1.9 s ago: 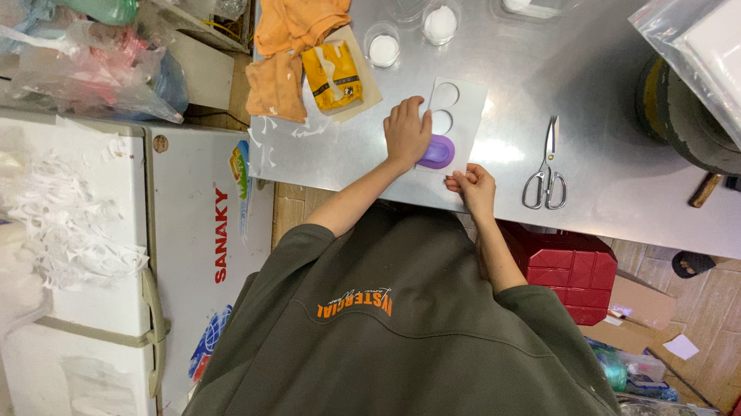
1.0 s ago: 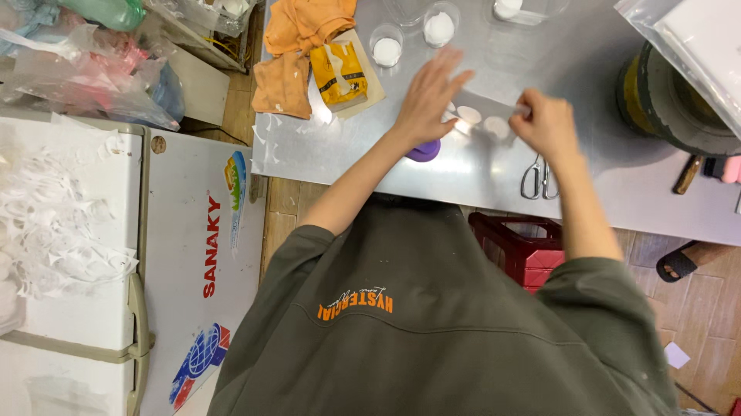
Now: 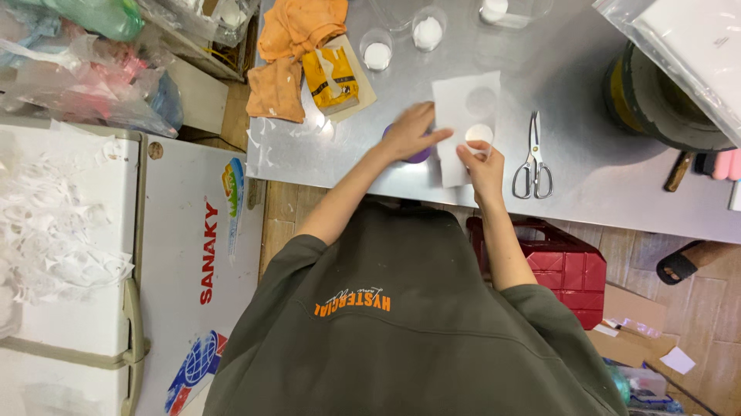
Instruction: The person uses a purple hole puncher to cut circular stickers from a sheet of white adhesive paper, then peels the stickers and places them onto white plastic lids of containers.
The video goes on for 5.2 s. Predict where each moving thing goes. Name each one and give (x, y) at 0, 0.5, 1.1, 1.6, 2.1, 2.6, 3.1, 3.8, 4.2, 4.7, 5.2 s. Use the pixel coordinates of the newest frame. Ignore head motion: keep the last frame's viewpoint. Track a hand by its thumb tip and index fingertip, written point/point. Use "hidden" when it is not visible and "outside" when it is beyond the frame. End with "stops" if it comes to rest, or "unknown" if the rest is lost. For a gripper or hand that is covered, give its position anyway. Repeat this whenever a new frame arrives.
purple hole punch: (415, 149) (416, 146) (420, 140) (419, 143) (425, 139) stops
white paper sheet with round holes: (467, 125) (443, 148) (431, 167) (430, 169) (438, 165) (432, 145) (433, 149) (443, 139) (427, 112) stops
left hand: (448, 134)/(443, 114) (427, 121)/(417, 99) (418, 112)/(411, 107) (411, 116)/(410, 122) (423, 114)/(419, 112) (418, 112)/(410, 106) (419, 114)/(412, 117) (427, 113)/(425, 109) (422, 111)/(416, 106) (420, 111)/(414, 115) (415, 114)/(416, 115)
right hand: (457, 151)/(461, 148) (441, 165)/(446, 167) (429, 177)/(433, 177) (430, 181)/(434, 181) (437, 191)/(440, 181) (429, 164)/(444, 150) (433, 167)/(445, 153) (445, 178)/(448, 173) (438, 152)/(450, 144) (438, 154)/(449, 146) (437, 155)/(445, 148)

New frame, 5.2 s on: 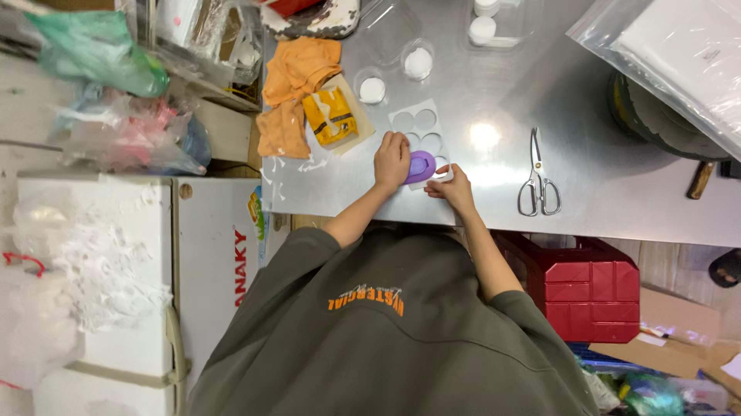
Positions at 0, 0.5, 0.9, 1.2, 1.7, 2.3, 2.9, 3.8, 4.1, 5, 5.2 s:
purple hole punch: (418, 166) (405, 184) (391, 189) (386, 189) (379, 155) (363, 153) (339, 165) (322, 180) stops
white paper sheet with round holes: (420, 140) (420, 148) (483, 136) (485, 131) (481, 120) stops
stack of white paper circles: hidden hidden hidden hidden (388, 169) (388, 169) (388, 169) (398, 158) (421, 151) (392, 161) (391, 171)
left hand: (404, 144)/(405, 145) (407, 146)/(403, 144) (398, 153)/(392, 147) (409, 188)/(401, 167) (389, 140)/(381, 137) (374, 140)/(364, 133) (358, 171)/(350, 152) (394, 164)/(398, 144) (385, 139)/(381, 124) (386, 167)/(384, 151) (388, 173)/(390, 159)
right hand: (431, 182)/(440, 174) (430, 185)/(440, 177) (478, 174)/(485, 170) (490, 165)/(505, 162) (497, 178)/(513, 168) (497, 181)/(510, 171) (415, 179)/(420, 169) (403, 170)/(414, 157) (432, 155)/(438, 156) (433, 169)/(431, 151) (432, 172)/(428, 156)

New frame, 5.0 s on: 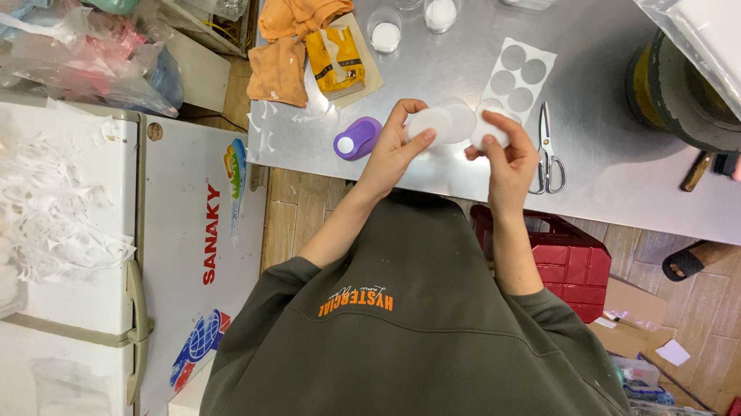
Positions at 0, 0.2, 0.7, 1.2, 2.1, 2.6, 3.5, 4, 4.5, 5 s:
stack of white paper circles: (454, 124) (456, 135) (455, 139) (461, 146) (463, 149) (465, 147) (466, 156) (480, 148) (473, 150) (458, 144)
left hand: (431, 131)/(428, 113) (437, 138)/(437, 122) (433, 135)/(426, 122) (426, 141)/(425, 133) (444, 149)/(441, 142) (446, 159)/(452, 136) (447, 167)/(443, 160) (424, 130)/(418, 115) (447, 143)/(454, 132) (416, 113)/(416, 107)
right hand: (482, 139)/(482, 118) (484, 141)/(480, 123) (464, 139)/(465, 145) (470, 146)/(471, 150) (471, 147)/(470, 148) (462, 154)/(490, 115) (480, 160)/(471, 127) (484, 148)/(485, 120) (470, 158)/(486, 123) (459, 143)/(458, 122)

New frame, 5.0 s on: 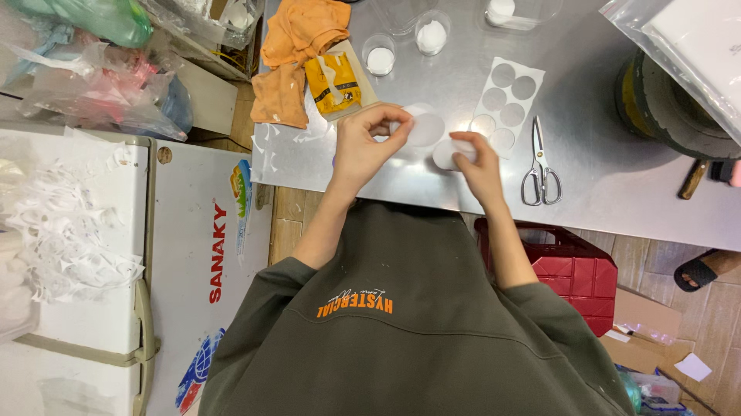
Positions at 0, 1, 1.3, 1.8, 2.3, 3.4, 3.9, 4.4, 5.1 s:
thin white paper circle: hidden hidden hidden hidden hidden hidden (372, 137) (315, 81) (380, 125)
thin white paper circle: (424, 127) (443, 100) stops
left hand: (407, 124)/(408, 119) (417, 141)/(417, 124) (410, 134)/(406, 121) (421, 145)/(417, 121) (419, 145)/(419, 128) (416, 152)/(416, 138) (371, 134)/(371, 126) (318, 96)/(314, 88) (377, 129)/(382, 116)
right hand: (454, 152)/(452, 132) (455, 135)/(460, 135) (474, 135)/(477, 140) (457, 137)/(459, 133) (463, 143)/(464, 139) (443, 159)/(444, 138) (396, 141)/(399, 135) (380, 35)/(376, 31) (440, 66)/(443, 60)

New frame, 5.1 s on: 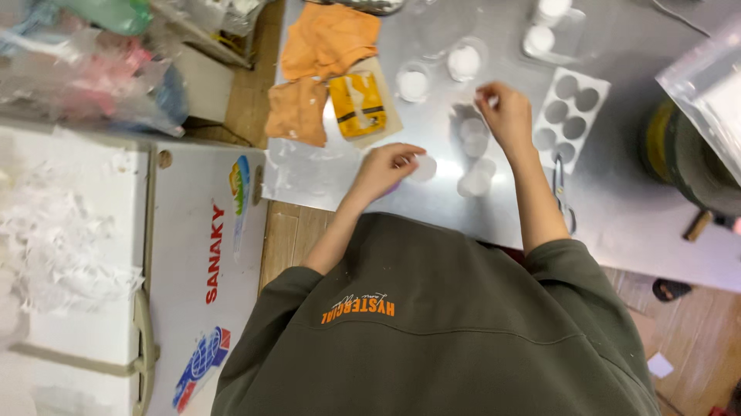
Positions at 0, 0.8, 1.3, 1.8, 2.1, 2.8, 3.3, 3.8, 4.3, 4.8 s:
stack of white paper circles: (476, 178) (477, 179) (492, 163) (531, 161) (524, 164) (514, 166) (520, 174) (505, 172) (498, 175) (507, 180)
thin white paper circle: (423, 168) (440, 185) stops
left hand: (413, 164)/(419, 150) (475, 135)/(476, 107) (486, 169)/(483, 154) (474, 147)/(468, 127) (469, 145)/(469, 145) (492, 159)/(485, 156) (506, 176)/(510, 171) (504, 159)/(495, 166) (509, 177)/(502, 169) (478, 143)/(474, 136)
right hand: (478, 99)/(481, 94) (474, 190)/(502, 167) (497, 166)/(493, 160) (546, 167)/(536, 158) (533, 171)/(533, 161) (523, 172)/(527, 156) (527, 173)/(532, 179) (511, 189)/(520, 174) (504, 182)/(515, 183) (513, 185)/(521, 180)

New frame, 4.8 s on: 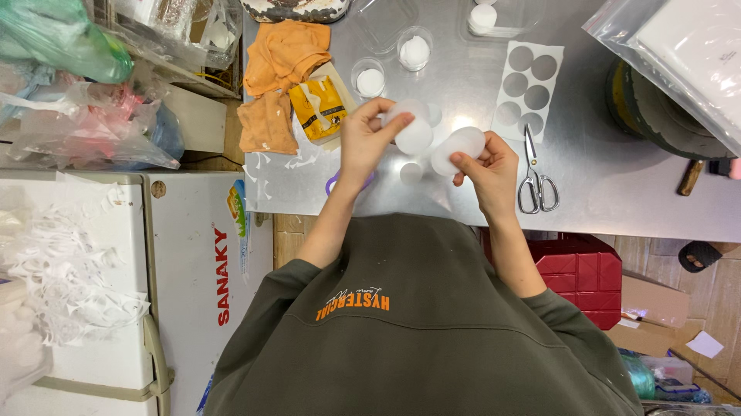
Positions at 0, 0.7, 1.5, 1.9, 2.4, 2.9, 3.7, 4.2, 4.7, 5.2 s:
stack of white paper circles: (455, 150) (448, 150) (454, 172) (446, 168) (445, 168) (446, 169) (453, 167) (456, 155) (456, 150) (451, 154)
thin white paper circle: (431, 113) (431, 113) (430, 112) (428, 112) (422, 123) (416, 129) hidden hidden hidden hidden
left hand: (410, 116)/(406, 111) (442, 154)/(448, 132) (438, 105)/(425, 93) (425, 134)/(429, 91) (418, 139)/(423, 111) (414, 147)/(414, 117) (407, 182)/(415, 157) (406, 184)/(415, 168) (415, 184)/(417, 171) (445, 151)/(459, 132)
right hand: (453, 152)/(461, 146) (469, 138)/(439, 134) (459, 170)/(456, 160) (452, 166)/(448, 156) (452, 165)/(446, 158) (453, 166)/(447, 159) (462, 161)/(454, 157) (478, 143)/(461, 143) (477, 138)/(460, 137) (464, 132)/(443, 128)

